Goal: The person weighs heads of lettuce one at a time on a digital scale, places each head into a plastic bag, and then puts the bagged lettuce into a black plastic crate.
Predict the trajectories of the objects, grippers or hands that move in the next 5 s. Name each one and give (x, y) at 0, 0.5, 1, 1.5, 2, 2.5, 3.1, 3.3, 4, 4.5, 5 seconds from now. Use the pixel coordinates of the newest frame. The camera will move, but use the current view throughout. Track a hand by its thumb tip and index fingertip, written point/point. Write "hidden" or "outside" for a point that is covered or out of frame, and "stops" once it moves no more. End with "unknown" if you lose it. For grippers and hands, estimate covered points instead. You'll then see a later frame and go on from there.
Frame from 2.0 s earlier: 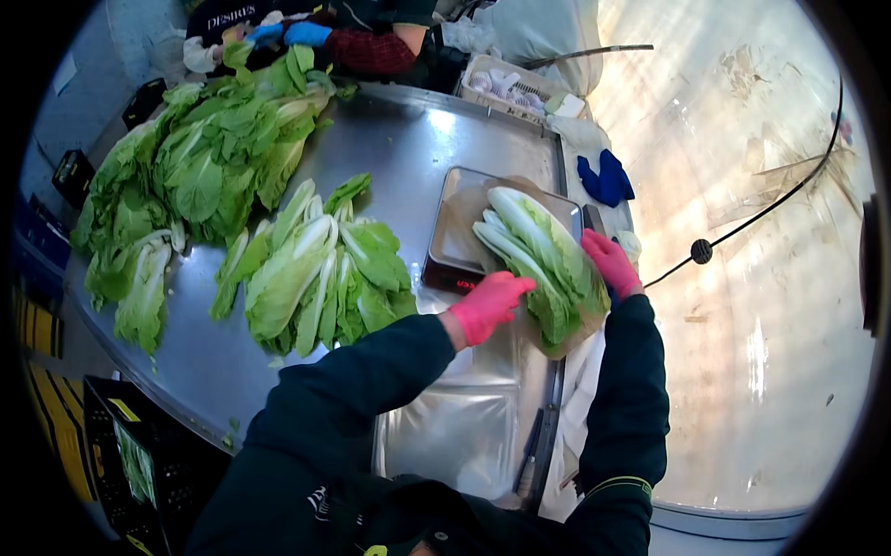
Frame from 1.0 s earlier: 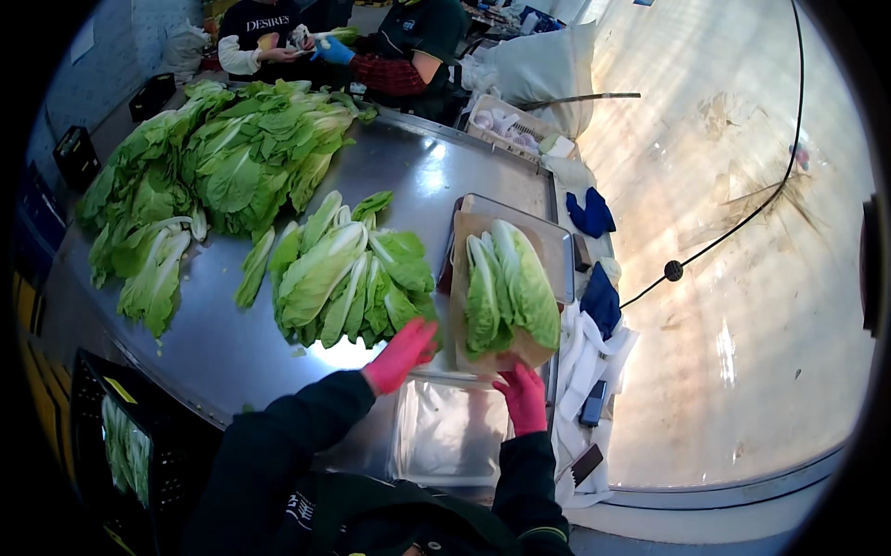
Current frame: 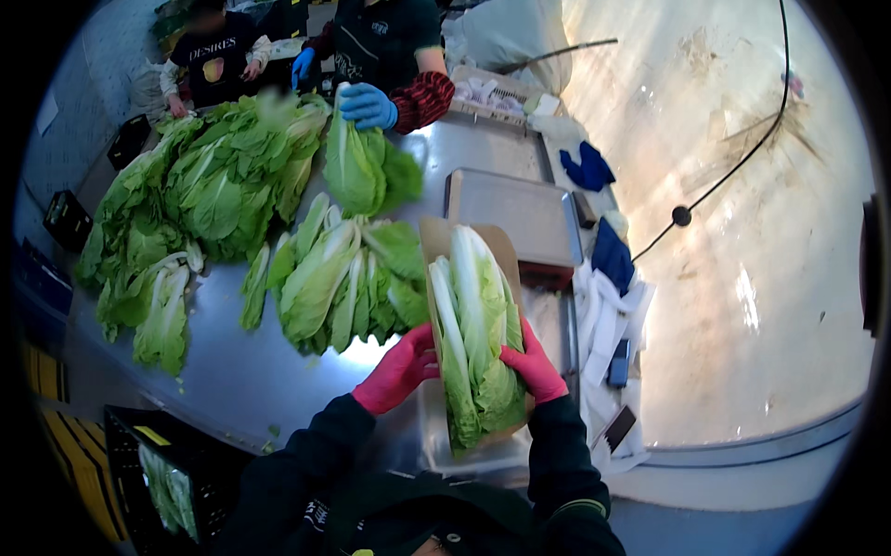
bunch of lettuce: (476, 334) (434, 333) (513, 361) (572, 505) (527, 516) (519, 460) (516, 394) (482, 369) (305, 394) (255, 407) (178, 341)
brown flexible sheet: (473, 313) (419, 339) (505, 380) (558, 512) (520, 526) (508, 463) (507, 409) (469, 388) (325, 446) (236, 422) (153, 374)
clear plastic bag: (439, 438) (439, 438) (439, 438) (481, 411) (488, 411) (492, 440) (510, 400) (465, 394) (274, 425) (227, 438) (168, 365)
left hand: (420, 341)/(442, 325) (439, 378)/(412, 342) (490, 413)/(488, 366) (478, 453)/(473, 439) (473, 437)/(470, 433) (515, 471)/(522, 462) (418, 337)/(435, 341) (439, 361)/(466, 355) (294, 454)/(313, 452) (263, 478)/(288, 472) (144, 404)/(163, 350)
right hand: (496, 350)/(508, 307) (447, 389)/(466, 327) (504, 427)/(547, 359) (555, 548)/(601, 497) outside/(552, 517) (511, 513)/(547, 462) (520, 472)/(545, 411) (476, 431)/(510, 359) (341, 473)/(325, 406) (267, 484)/(241, 471) (189, 460)/(165, 446)

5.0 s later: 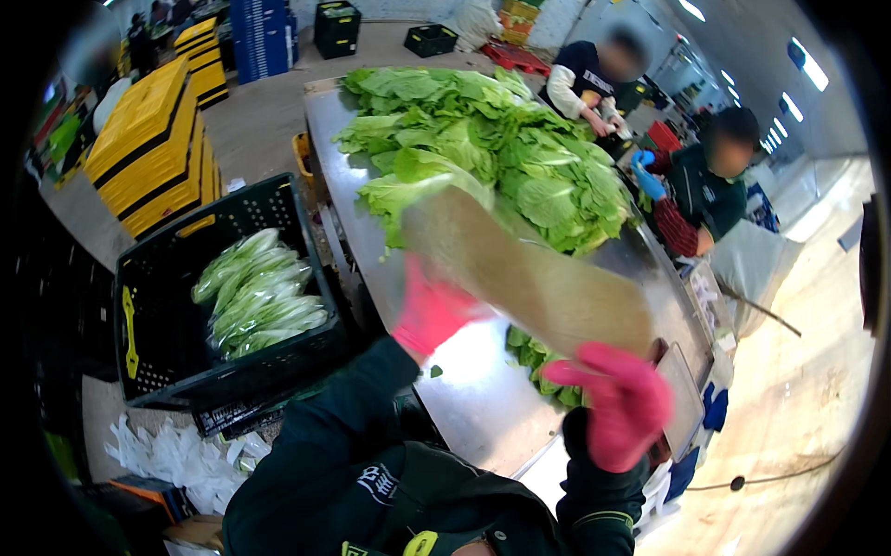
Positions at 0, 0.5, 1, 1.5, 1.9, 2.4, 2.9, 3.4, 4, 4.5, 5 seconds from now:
bunch of lettuce: (452, 243) (381, 227) stops
brown flexible sheet: (536, 282) (727, 374) (689, 425) (699, 414) stops
clear plastic bag: (448, 253) (377, 230) stops
bunch of lettuce: hidden hidden (584, 348) (573, 343) (562, 349) (554, 343) (569, 343) (586, 318) (559, 364) (563, 358) (549, 358)
left hand: (406, 251)/(466, 244) (324, 197)/(307, 176) (587, 312)/(589, 305) (591, 300)/(591, 296) (585, 326)/(576, 311) (594, 290)/(586, 273) (585, 273)/(587, 266) (608, 222)/(621, 212) (591, 336)/(571, 317) (572, 339)/(567, 328) (557, 335)/(558, 327)
right hand: (566, 380)/(588, 361) (711, 454)/(712, 448) (668, 476)/(681, 470) (612, 346)/(632, 342) (574, 364)/(603, 354) (598, 342)/(607, 340) (649, 363)/(647, 355) (586, 367)/(611, 362) (592, 359)/(606, 361) (569, 358)/(602, 349) (558, 358)/(588, 337)

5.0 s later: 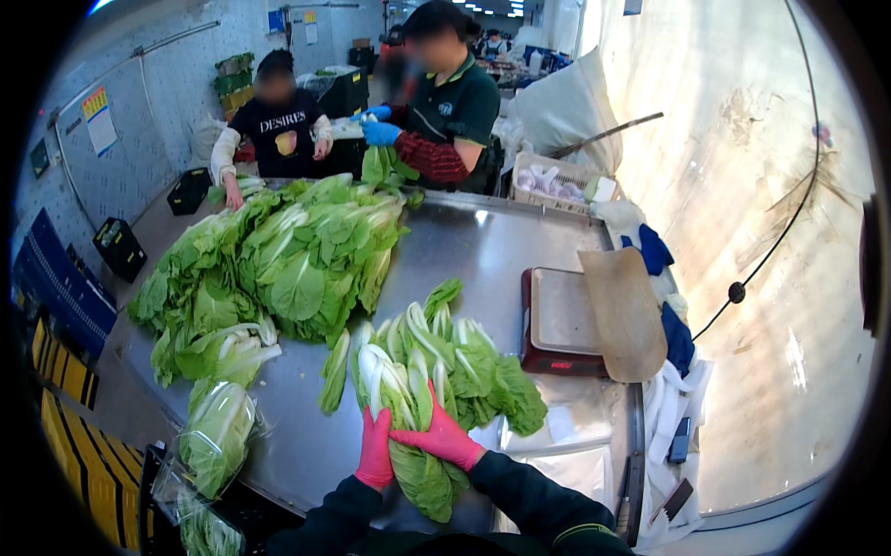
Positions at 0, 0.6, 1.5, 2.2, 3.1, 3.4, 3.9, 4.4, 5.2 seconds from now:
brown flexible sheet: (624, 314) (624, 314) (624, 314) (624, 314) (619, 308) (611, 317) (597, 312) (587, 311) (532, 451)
bunch of lettuce: (406, 424) (427, 425) (640, 299) (619, 324) (608, 352) (607, 348) (598, 346) (598, 346) (553, 489)
left hand: (383, 410)/(388, 392) (404, 401)/(415, 395) (637, 278)/(621, 268) (500, 376)/(506, 371) (567, 341)/(587, 347) (577, 348)/(588, 348) (524, 345)/(532, 348) (562, 321)/(578, 343) (547, 527)/(537, 499)
right hand: (395, 435)/(420, 376) (423, 416)/(433, 377) (646, 286)/(643, 258) (683, 335)/(681, 334) (638, 397)/(637, 379) (635, 387)/(634, 370) (671, 374)/(656, 376) (651, 307)/(634, 316) (565, 496)/(572, 457)

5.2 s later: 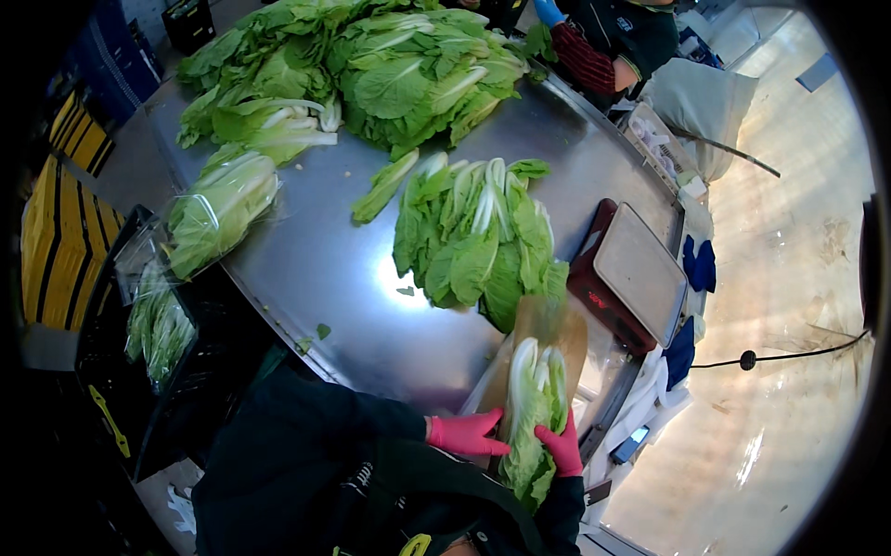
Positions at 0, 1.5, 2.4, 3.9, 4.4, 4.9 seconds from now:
brown flexible sheet: (543, 368) (523, 368) (526, 373) (525, 503) (552, 472) (579, 431)
bunch of lettuce: (536, 417) (508, 422) (510, 414) (526, 521) (542, 511) (577, 468)
clear plastic bag: (490, 396) (490, 396) (490, 396) (545, 446) (555, 451) (587, 407)
left hand: (508, 451)/(508, 418) (465, 428)/(469, 406) (502, 403)/(500, 399) (556, 487)/(565, 484) (554, 386)/(552, 391) (553, 429)/(565, 418)
right hand: (536, 429)/(557, 395) (550, 410)/(544, 400) (504, 420)/(550, 392) (504, 532)/(546, 505) (538, 503)/(572, 474) (578, 453)/(628, 415)

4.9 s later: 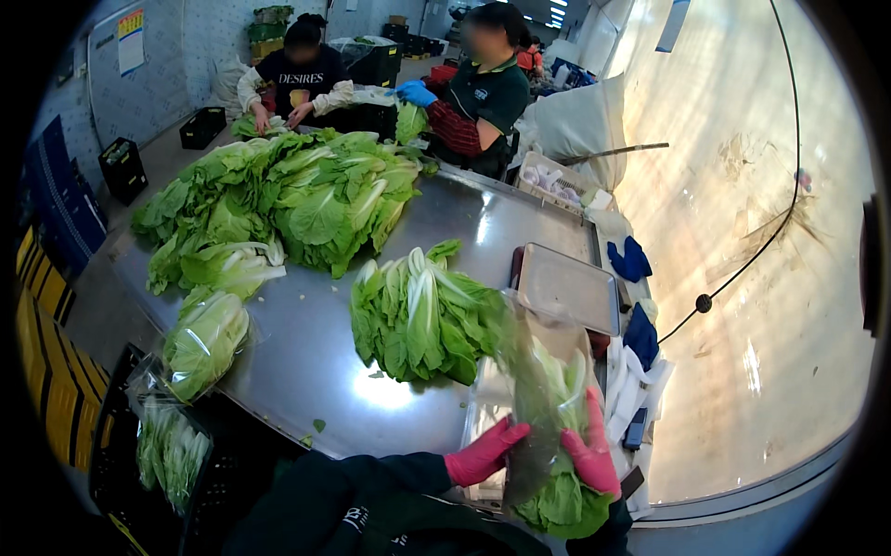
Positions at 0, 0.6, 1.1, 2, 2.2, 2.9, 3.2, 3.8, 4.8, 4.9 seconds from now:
brown flexible sheet: (540, 410) (375, 434) (311, 366) (266, 380) (256, 386) (285, 413) (499, 344) (604, 293) (602, 308) (602, 308)
bunch of lettuce: (560, 442) (348, 384) (307, 336) (297, 326) (288, 328) (286, 323) (275, 351) (240, 344) (297, 371) (297, 371)
clear plastic bag: (546, 396) (328, 386) (289, 343) (278, 341) (274, 338) (281, 333) (279, 365) (225, 358) (306, 390) (306, 390)
left hand: (528, 425)/(540, 418) (313, 403)/(339, 387) (278, 382)/(294, 387) (289, 381)/(335, 371) (266, 370)/(310, 352) (229, 340)/(270, 312) (242, 402)/(281, 387) (184, 383)/(186, 381) (290, 434)/(287, 431) (297, 442)/(276, 422)
right hand: (561, 436)/(591, 391) (342, 368)/(342, 332) (292, 337)/(294, 301) (299, 405)/(274, 391) (303, 419)/(270, 409) (334, 475)/(301, 470) (683, 323)/(676, 310) (603, 349)/(606, 339) (526, 389)/(521, 371) (490, 411)/(484, 396)

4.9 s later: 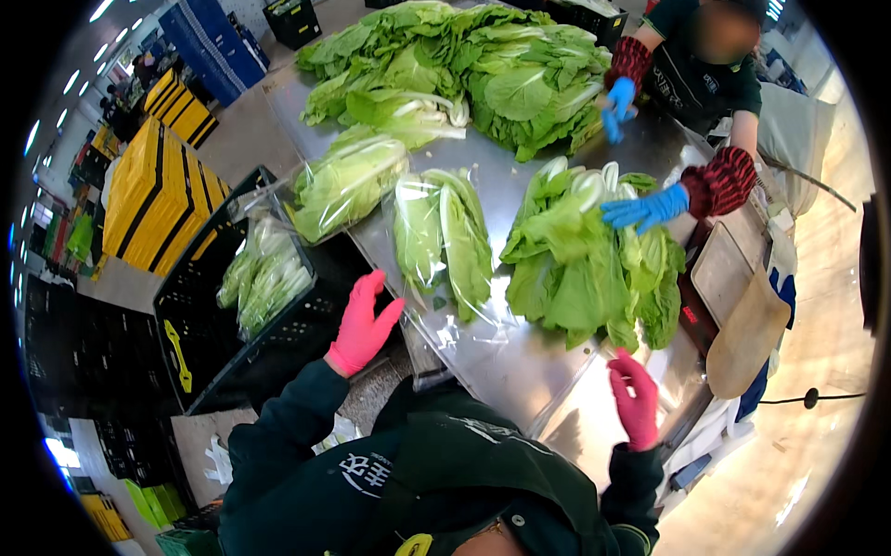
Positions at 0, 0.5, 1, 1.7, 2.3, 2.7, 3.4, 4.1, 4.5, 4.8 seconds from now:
bunch of lettuce: (443, 240) (430, 235) (431, 226) (429, 221) (400, 209) (381, 198) stops
clear plastic bag: (444, 264) (436, 259) (434, 246) (429, 240) (376, 245) (362, 204) stops
left hand: (407, 314)/(394, 285) (464, 341)/(475, 315) (491, 336)/(506, 311) (466, 327)/(467, 282) (353, 213)/(354, 218) (438, 171)/(448, 148) (549, 188)/(551, 186) (568, 173)/(580, 174) (575, 194)/(577, 203) (565, 191)/(575, 205)
right hand: (612, 376)/(616, 357) (470, 376)/(466, 348) (459, 254)/(475, 224) (436, 227)/(444, 206) (584, 318)/(578, 297) (629, 226)/(652, 195) (614, 258)/(632, 246) (600, 246)/(636, 236) (596, 239)/(621, 238) (574, 221)/(612, 212)

